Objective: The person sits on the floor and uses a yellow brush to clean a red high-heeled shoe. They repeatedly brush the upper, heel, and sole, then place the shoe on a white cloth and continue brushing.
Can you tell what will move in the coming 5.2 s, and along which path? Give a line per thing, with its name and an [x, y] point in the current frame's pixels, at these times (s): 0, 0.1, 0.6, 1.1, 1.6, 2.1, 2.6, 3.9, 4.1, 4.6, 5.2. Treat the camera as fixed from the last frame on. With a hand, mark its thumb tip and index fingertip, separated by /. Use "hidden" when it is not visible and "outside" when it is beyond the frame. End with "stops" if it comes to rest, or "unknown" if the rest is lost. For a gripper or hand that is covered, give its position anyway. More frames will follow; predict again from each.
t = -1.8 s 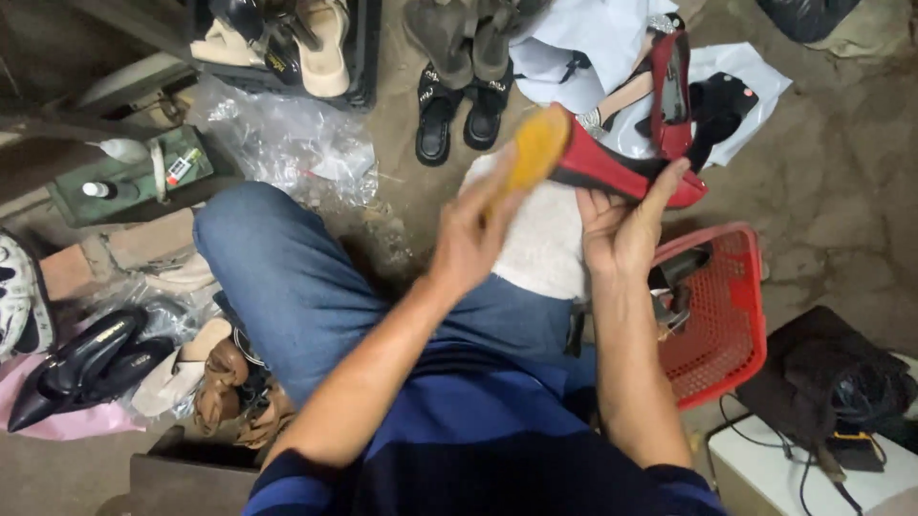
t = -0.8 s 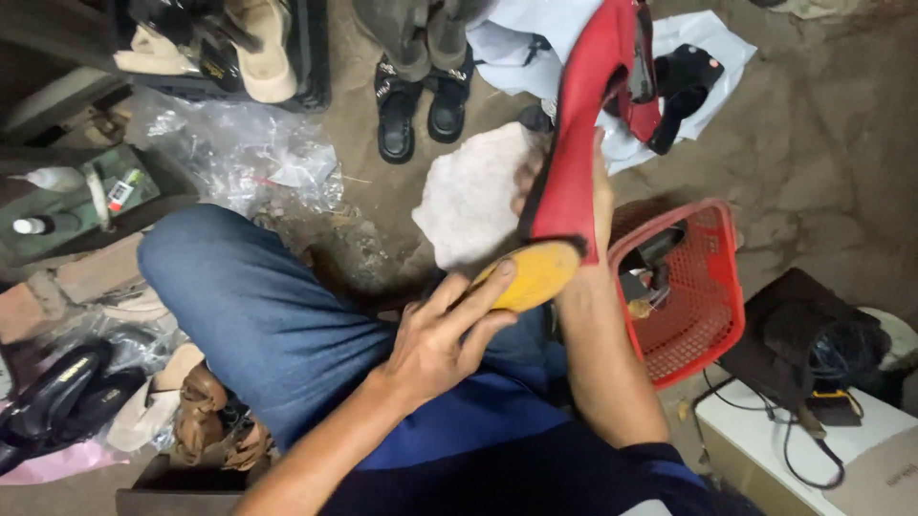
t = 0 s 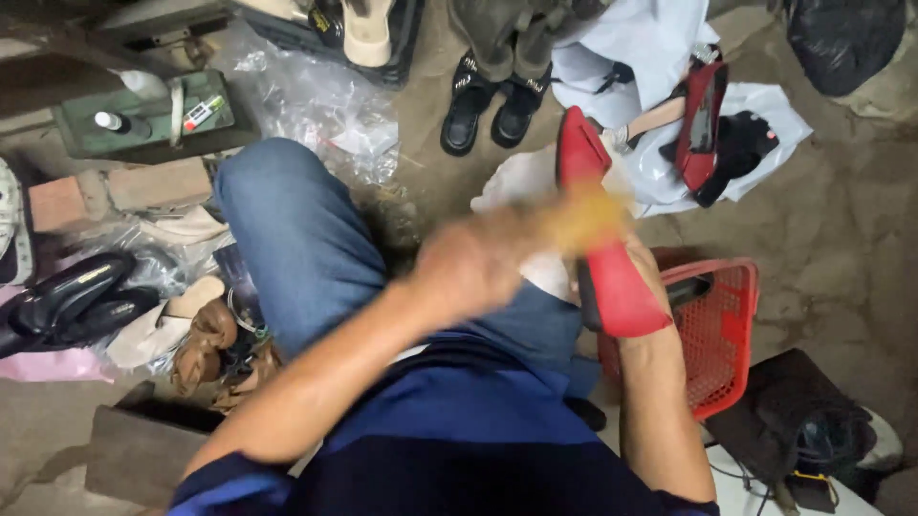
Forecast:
yellow shoe brush: [577, 221] [611, 292] [595, 252] [570, 205] [541, 183] [527, 212] [440, 168] [509, 214] [518, 217] [499, 200] [479, 205]
red high-heeled shoe: [605, 251] [602, 221] [601, 222] [602, 256] [584, 248] [601, 257] [601, 261] [580, 265] [575, 267] [571, 279] [589, 269]
left hand: [546, 233]/[546, 224] [566, 307]/[594, 274] [554, 267]/[560, 251] [540, 240]/[559, 197] [525, 236]/[529, 216] [509, 241]/[526, 203] [435, 207]/[429, 160] [509, 253]/[509, 216] [503, 237]/[504, 195] [494, 239]/[496, 191] [473, 236]/[479, 188]
right hand: [613, 203]/[583, 183] [610, 210]/[584, 186] [616, 237]/[606, 198] [610, 246]/[607, 198] [584, 240]/[597, 177] [592, 259]/[597, 190] [601, 268]/[601, 193] [540, 237]/[509, 230] [519, 254]/[505, 215] [522, 285]/[518, 230] [587, 244]/[534, 269]

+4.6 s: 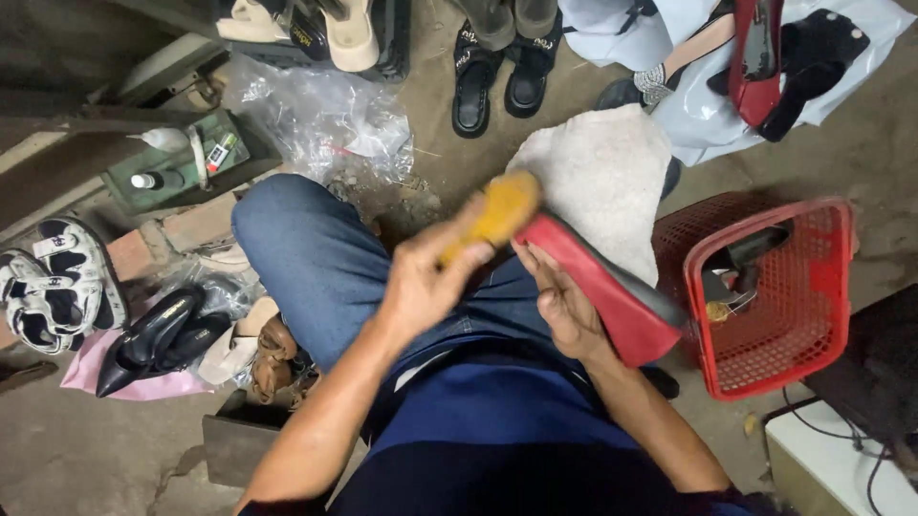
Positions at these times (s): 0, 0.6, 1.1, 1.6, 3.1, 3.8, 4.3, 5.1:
yellow shoe brush: [498, 214] [477, 223] [517, 233] [521, 213] [586, 209] [539, 180] [575, 240] [596, 197]
red high-heeled shoe: [595, 280] [615, 265] [626, 251] [627, 256] [649, 214] [644, 187] [639, 252] [629, 248]
left hand: [499, 254]/[493, 205] [477, 255]/[472, 206] [511, 271]/[512, 235] [527, 265]/[522, 229] [541, 242]/[541, 202] [531, 234]/[517, 234] [540, 272]/[536, 228] [567, 241]/[550, 179]
right hand: [541, 294]/[532, 233] [608, 240]/[556, 270] [646, 231]/[548, 233] [619, 223]/[544, 200] [719, 227]/[596, 175] [748, 220]/[622, 178] [578, 317]/[569, 228] [557, 322]/[551, 221]

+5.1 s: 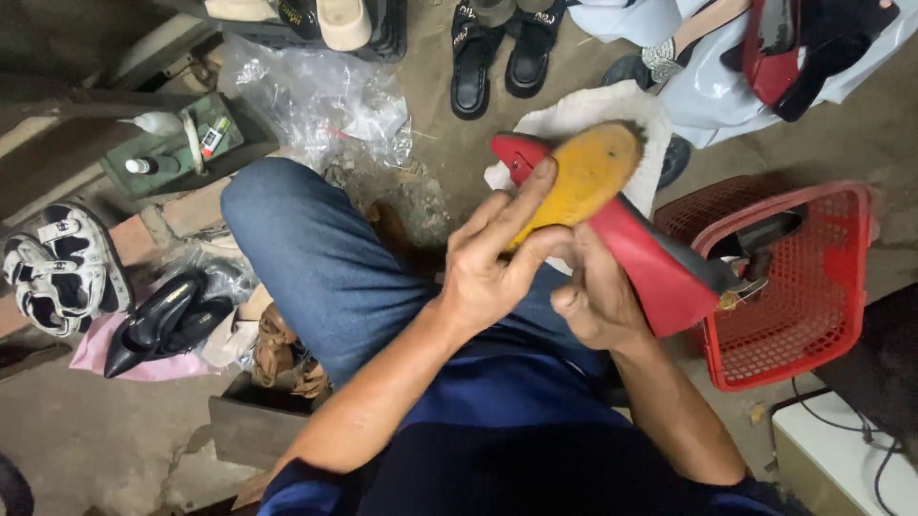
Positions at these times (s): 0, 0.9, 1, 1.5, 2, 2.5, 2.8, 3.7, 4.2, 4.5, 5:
yellow shoe brush: [581, 179] [541, 189] [499, 114] [512, 228] [531, 125] [508, 229] [530, 141] [518, 123] [484, 239] [537, 221] [482, 172]
red high-heeled shoe: [620, 234] [595, 227] [583, 235] [656, 173] [643, 180] [631, 174] [627, 188] [612, 184] [609, 192] stops
left hand: [551, 226]/[530, 161] [537, 227]/[511, 169] [507, 187]/[477, 133] [493, 256]/[478, 198] [525, 196]/[505, 139] [502, 250]/[489, 208] [515, 203]/[497, 150] [499, 187]/[488, 132] [471, 267]/[452, 222] [524, 235]/[519, 184] [488, 233]/[465, 175]
right hand: [543, 310]/[539, 205] [526, 279]/[517, 213] [518, 295]/[524, 200] [599, 221]/[610, 160] [581, 181]/[589, 140] [594, 172]/[601, 135] [549, 194]/[563, 149] [534, 199]/[549, 147] [590, 189]/[553, 148] [631, 178]/[563, 128] [568, 216]/[535, 177]

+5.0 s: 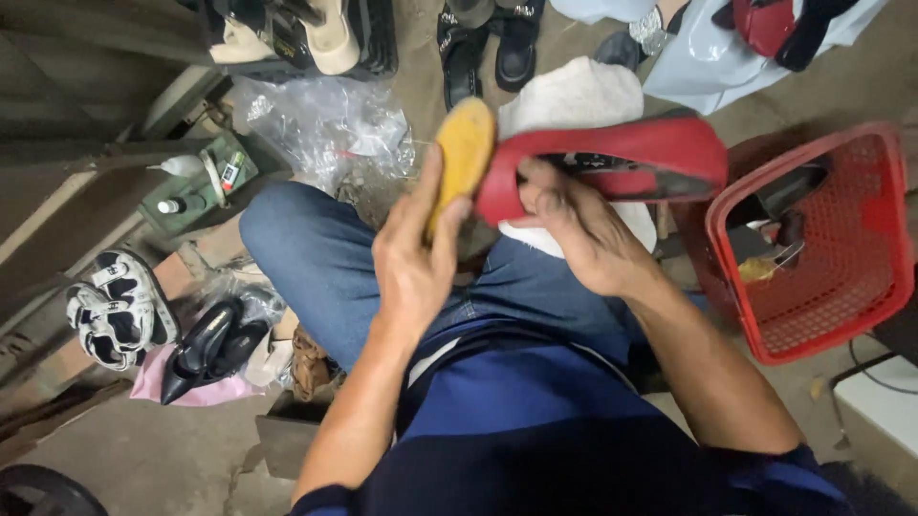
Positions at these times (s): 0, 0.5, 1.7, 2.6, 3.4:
yellow shoe brush: [462, 156] [587, 257] [512, 145] [530, 131] [498, 67]
red high-heeled shoe: [600, 162] [586, 160] [573, 143] [586, 173] [583, 171]
left hand: [478, 216]/[444, 161] [559, 295]/[562, 241] [520, 187]/[494, 113] [542, 161]/[522, 105] [523, 131]/[492, 81]
right hand: [551, 187]/[522, 156] [717, 184]/[578, 170] [578, 206]/[574, 170] [619, 83]/[567, 87] [640, 79]/[567, 69]

